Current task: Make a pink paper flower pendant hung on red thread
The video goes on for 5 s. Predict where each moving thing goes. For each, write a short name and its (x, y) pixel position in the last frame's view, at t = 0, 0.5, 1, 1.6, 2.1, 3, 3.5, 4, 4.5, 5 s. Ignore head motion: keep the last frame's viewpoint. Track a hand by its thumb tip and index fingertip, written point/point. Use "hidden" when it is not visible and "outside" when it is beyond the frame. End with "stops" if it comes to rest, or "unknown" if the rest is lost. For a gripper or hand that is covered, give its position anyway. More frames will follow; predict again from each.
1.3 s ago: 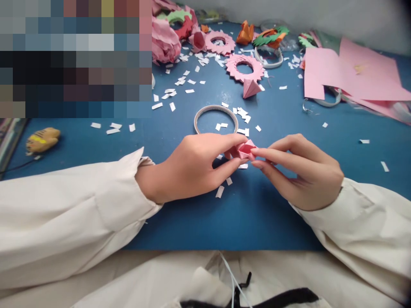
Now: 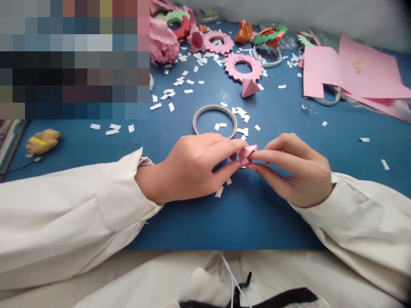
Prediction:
folded pink paper flower bud: (247, 154) (245, 152) (246, 154) (252, 166) (250, 154) stops
left hand: (237, 162)/(247, 154) (236, 159)/(245, 153) (238, 161)/(247, 156) (247, 174)/(258, 172) (251, 155)/(255, 163) (256, 158)/(261, 165) (253, 165)/(267, 161) (251, 157)/(261, 157) (252, 153)/(264, 155) (252, 152)/(263, 159)
right hand: (253, 164)/(248, 161) (253, 162)/(252, 159) (252, 167)/(248, 164) (253, 175)/(253, 177) (257, 168)/(252, 162) (255, 168)/(251, 165) (257, 169)/(252, 171) (252, 174)/(249, 163) (255, 169)/(250, 162) (252, 172)/(249, 166)

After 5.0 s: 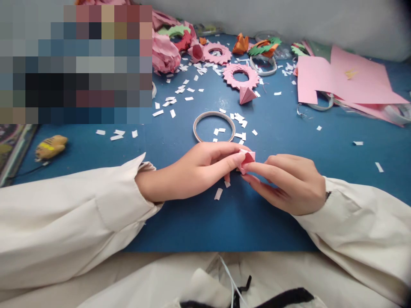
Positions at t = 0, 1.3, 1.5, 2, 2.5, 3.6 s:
left hand: (248, 156)/(259, 163) (248, 163)/(257, 168) (249, 164)/(256, 170) (249, 167)/(255, 171) (250, 169)/(253, 175) (250, 181)/(242, 182)
right hand: (249, 175)/(246, 169) (249, 178)/(248, 176) (249, 178)/(248, 174) (247, 178)/(247, 173) (249, 178)/(249, 177) (250, 179)/(250, 176)

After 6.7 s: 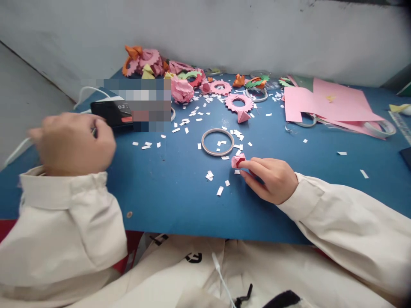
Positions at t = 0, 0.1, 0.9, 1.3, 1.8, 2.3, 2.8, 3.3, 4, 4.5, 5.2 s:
folded pink paper flower bud: (238, 162) (238, 161) (240, 156) (241, 154) (244, 156) (249, 157) (254, 154) (248, 154) (260, 137) stops
folded pink paper flower bud: (243, 116) (243, 116) (243, 116) (243, 116) (243, 116) (244, 117) (233, 121) stops
pink paper sheets: (328, 104) (328, 104) (328, 104) (328, 104) (328, 104) (328, 104) (328, 104) (328, 104) (328, 104) (331, 102) (347, 93)
left hand: (113, 122)/(119, 123) (128, 129)/(132, 128) (245, 151)/(249, 147) (238, 152)/(240, 152) (234, 144)/(234, 145) (239, 124)/(245, 109) (244, 96)/(239, 101) (260, 98)/(259, 92) (267, 74)/(264, 76) (269, 74)/(267, 78) unknown
right hand: (244, 174)/(239, 169) (244, 175)/(239, 168) (246, 168)/(243, 156) (248, 165)/(241, 154) (244, 163)/(243, 148) (248, 158)/(245, 154) (252, 153)/(247, 147) (255, 146)/(250, 142) (291, 123)/(285, 124) (292, 123)/(291, 117) (341, 103)/(382, 86)

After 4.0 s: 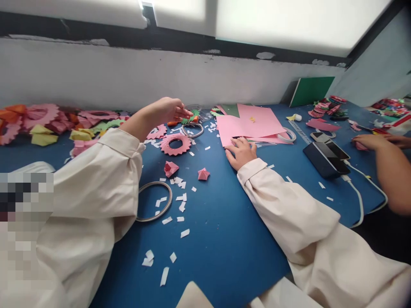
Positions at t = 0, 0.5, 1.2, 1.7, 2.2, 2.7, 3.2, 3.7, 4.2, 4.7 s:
pink serrated paper ring pendant with attached bud: (156, 132) (156, 132) (156, 132) (156, 132) (156, 132) (149, 135) (182, 136) (181, 124) (115, 107) (87, 135)
pink paper sheets: (250, 125) (251, 125) (259, 116) (255, 122) (256, 119) (255, 119) (255, 119) (253, 118) (259, 118) (258, 117)
right hand: (227, 151)/(225, 150) (229, 150)/(227, 143) (255, 129)/(274, 113) (243, 137)/(244, 137) (233, 131)/(229, 125) (234, 133)/(231, 132) (228, 128)/(227, 128) (216, 137)/(218, 140) (229, 136)/(229, 132) (233, 134)/(230, 131)

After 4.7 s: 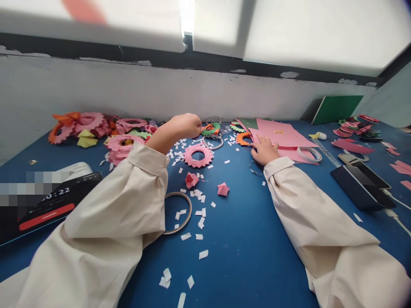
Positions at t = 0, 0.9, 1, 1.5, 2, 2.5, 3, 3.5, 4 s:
pink paper sheets: (281, 135) (282, 135) (281, 135) (282, 135) (282, 143) stops
thin red thread: hidden hidden hidden hidden (250, 144) (217, 175) (198, 219) (198, 226) (201, 229)
left hand: (201, 133)/(198, 133) (196, 135)/(191, 135) (195, 134)/(190, 134) (194, 134)/(190, 134) (187, 143)/(184, 145) (213, 146)/(218, 155) (206, 215)/(194, 237) (201, 225)/(187, 246) (196, 230)/(200, 234)
right hand: (252, 149)/(248, 146) (257, 148)/(252, 145) (256, 148)/(252, 144) (249, 145)/(251, 139) (253, 135)/(256, 143) (226, 153)/(222, 160) (196, 227)/(200, 230) (199, 227)/(213, 237) (204, 236)/(211, 243)

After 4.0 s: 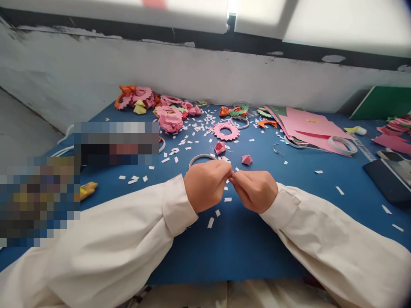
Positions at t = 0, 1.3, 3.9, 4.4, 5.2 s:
thin red thread: (231, 176) (225, 159) (224, 166) (223, 165) (224, 162)
left hand: (228, 175)/(229, 182) (231, 202)/(237, 206) (215, 173)/(217, 173) (216, 172)/(218, 172) (227, 159)/(226, 170)
right hand: (235, 179)/(238, 189) (212, 131)/(213, 125) unknown

